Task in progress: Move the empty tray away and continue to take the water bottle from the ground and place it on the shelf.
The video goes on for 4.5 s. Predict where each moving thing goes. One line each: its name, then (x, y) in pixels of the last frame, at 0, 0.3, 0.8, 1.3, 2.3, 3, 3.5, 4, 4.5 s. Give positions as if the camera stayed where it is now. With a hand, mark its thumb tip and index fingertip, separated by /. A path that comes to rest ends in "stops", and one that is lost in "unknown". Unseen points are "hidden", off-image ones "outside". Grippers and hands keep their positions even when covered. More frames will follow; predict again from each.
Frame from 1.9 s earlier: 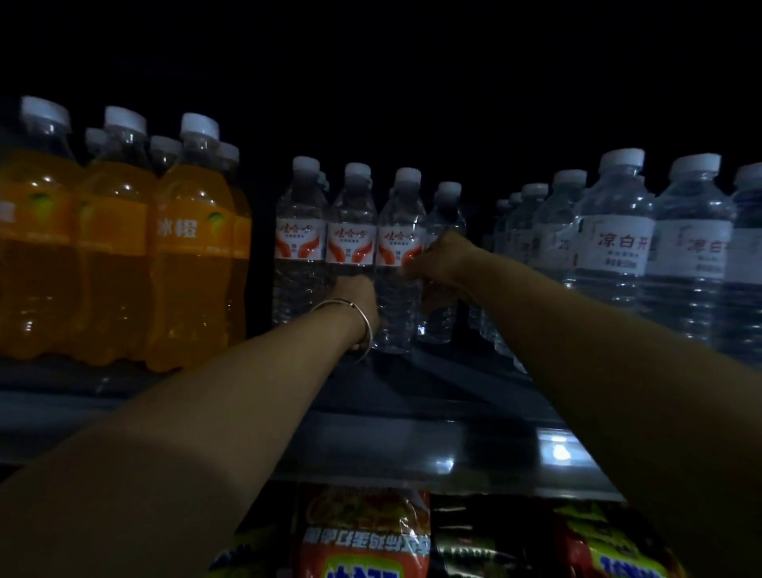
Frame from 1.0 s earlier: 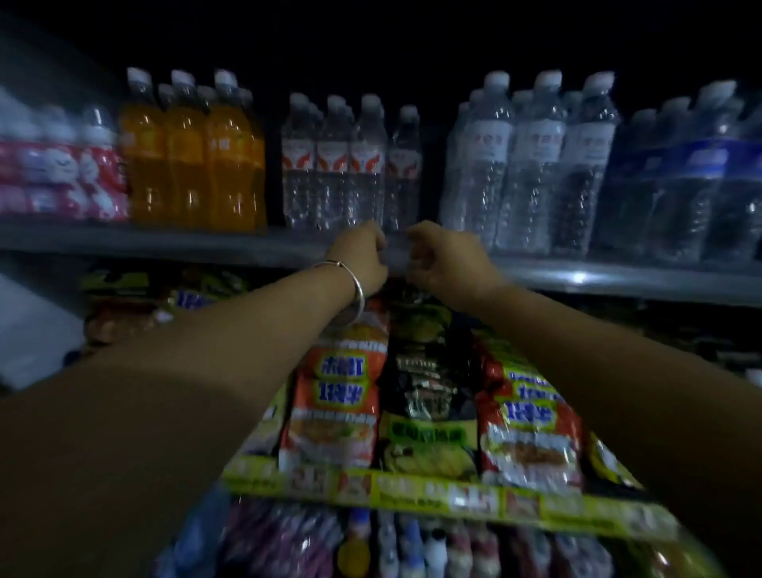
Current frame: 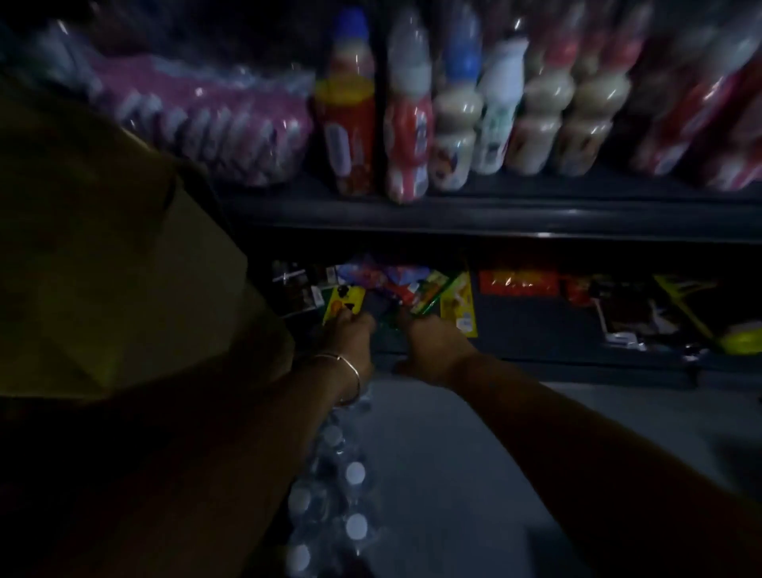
clear water bottle with red and white label: (354, 376) (362, 384) (353, 385) (369, 329) hidden hidden hidden hidden hidden
left hand: (368, 360)/(372, 328) (360, 380)/(352, 359) (343, 371)/(343, 340) (343, 332)/(354, 295) unknown
right hand: (393, 358)/(396, 321) (362, 404)/(361, 361) (353, 399)/(353, 361) (363, 333)/(362, 300) unknown

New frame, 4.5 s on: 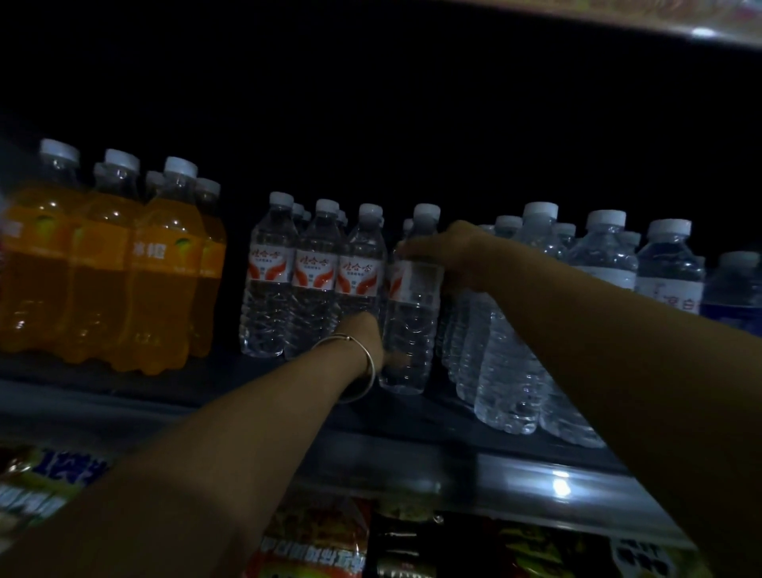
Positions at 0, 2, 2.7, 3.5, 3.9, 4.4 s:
left hand: (407, 358)/(378, 349) (363, 349)/(357, 344) (370, 446)/(381, 402) outside unknown
right hand: (395, 247)/(415, 258) (389, 286)/(415, 277) (432, 443)/(441, 386) outside unknown

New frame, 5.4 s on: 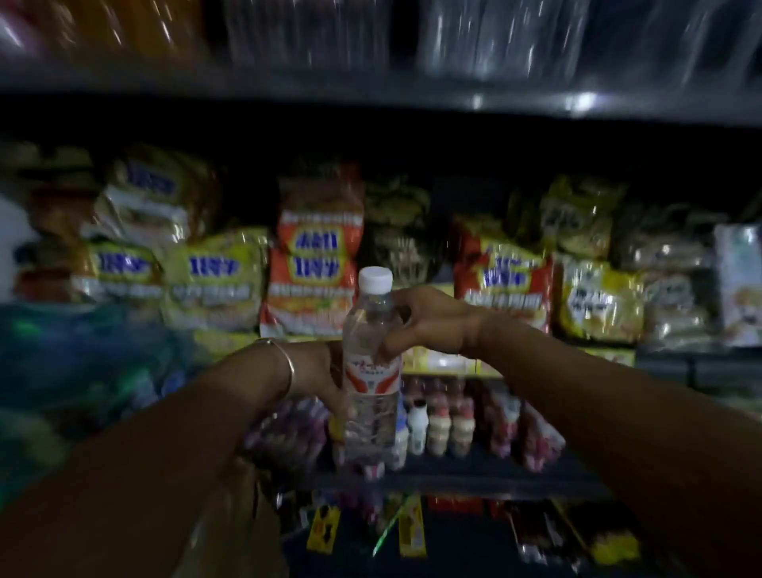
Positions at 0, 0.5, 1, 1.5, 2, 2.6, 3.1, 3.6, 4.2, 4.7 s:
clear water bottle with red and white label: (373, 369) outside outside outside outside outside stops
left hand: (350, 421)/(376, 385) outside (242, 10)/(235, 4) (241, 40)/(222, 38) (238, 42)/(221, 35) (213, 16)/(212, 22) (252, 51)/(246, 6) (358, 367)/(361, 338) outside outside
right hand: (379, 355)/(365, 330) outside outside outside outside outside (297, 44)/(291, 16) (397, 384)/(386, 358) outside outside

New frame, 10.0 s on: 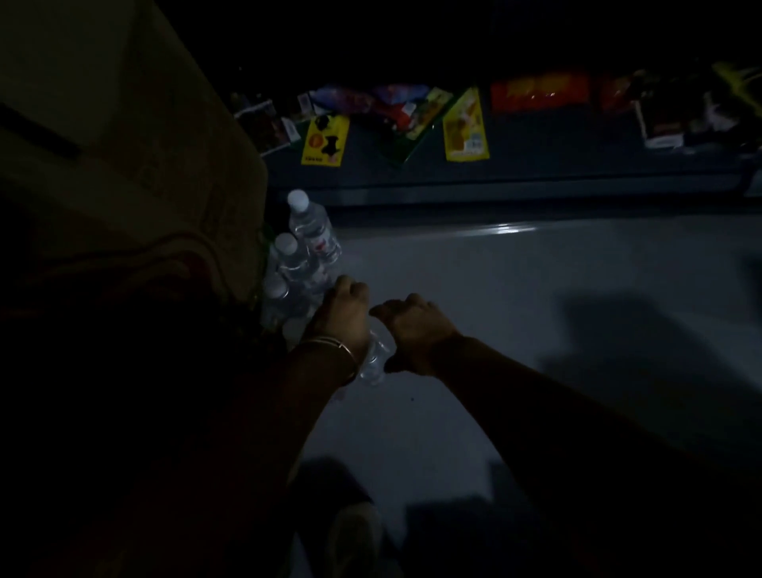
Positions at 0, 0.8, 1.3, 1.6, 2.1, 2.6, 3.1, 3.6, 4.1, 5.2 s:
clear water bottle with red and white label: (375, 354) (387, 294) hidden hidden hidden hidden hidden hidden hidden hidden
left hand: (358, 323)/(362, 296) (383, 249)/(382, 245) unknown
right hand: (383, 366)/(370, 306) (389, 328)/(370, 262) unknown

